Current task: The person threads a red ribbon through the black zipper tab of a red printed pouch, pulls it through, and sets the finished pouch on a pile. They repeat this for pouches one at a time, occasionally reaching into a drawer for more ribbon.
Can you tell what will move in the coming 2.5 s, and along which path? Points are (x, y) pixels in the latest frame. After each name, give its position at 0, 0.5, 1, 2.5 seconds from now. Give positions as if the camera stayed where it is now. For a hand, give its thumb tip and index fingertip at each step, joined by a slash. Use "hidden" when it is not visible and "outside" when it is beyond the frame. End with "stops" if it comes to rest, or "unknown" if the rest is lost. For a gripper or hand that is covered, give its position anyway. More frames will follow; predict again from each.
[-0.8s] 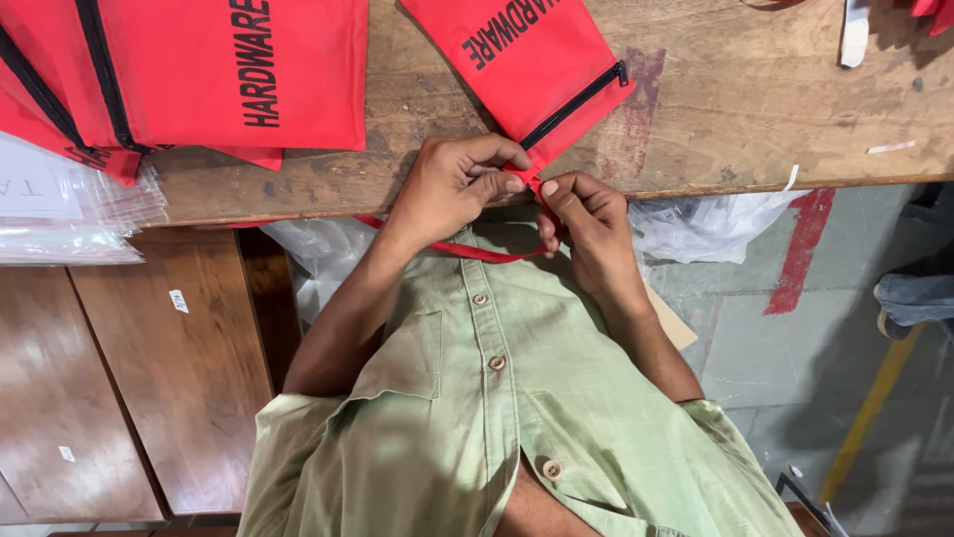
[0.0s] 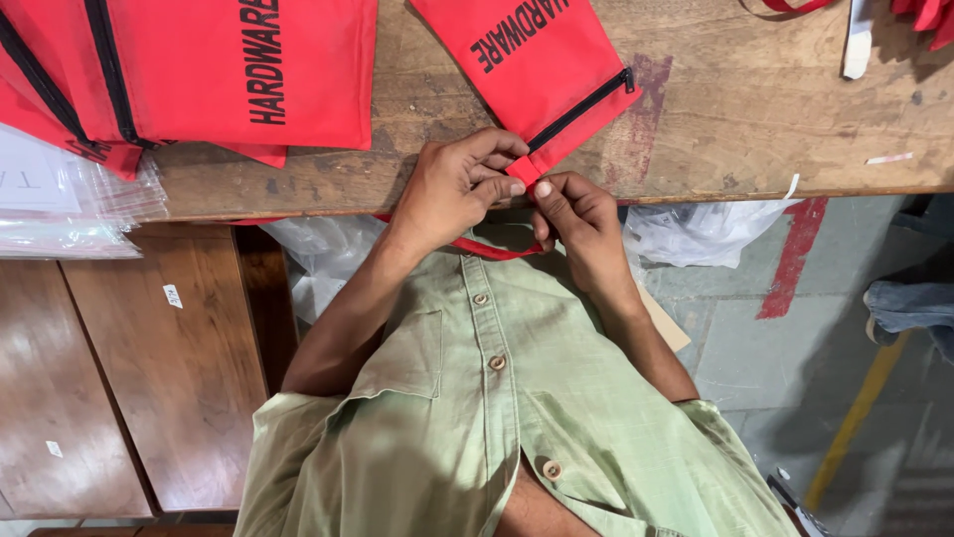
red HARDWARE zipper pouch: (528, 72) (529, 74) (525, 69) (525, 41)
red ribbon: (483, 249) (479, 257) (473, 248) (491, 227)
left hand: (515, 181)/(523, 152) (516, 181)/(522, 153) (509, 153)/(514, 142) (508, 174)/(469, 132)
right hand: (543, 186)/(532, 202) (540, 185)/(526, 199) (533, 187)/(556, 172) (515, 168)/(513, 145)

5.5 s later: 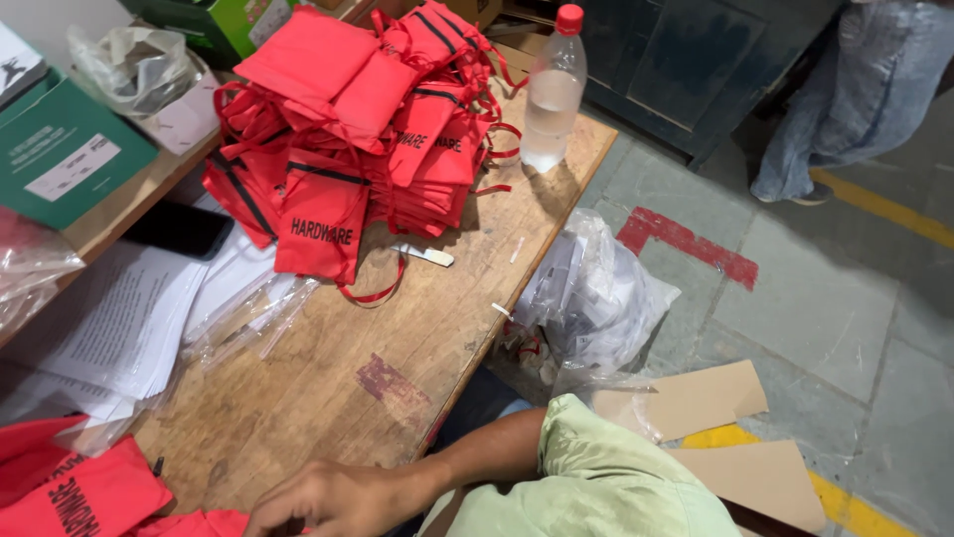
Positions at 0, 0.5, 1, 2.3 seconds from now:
red HARDWARE zipper pouch: hidden (261, 492) outside (253, 525)
right hand: outside (270, 536)/outside outside (316, 455)/(321, 441)

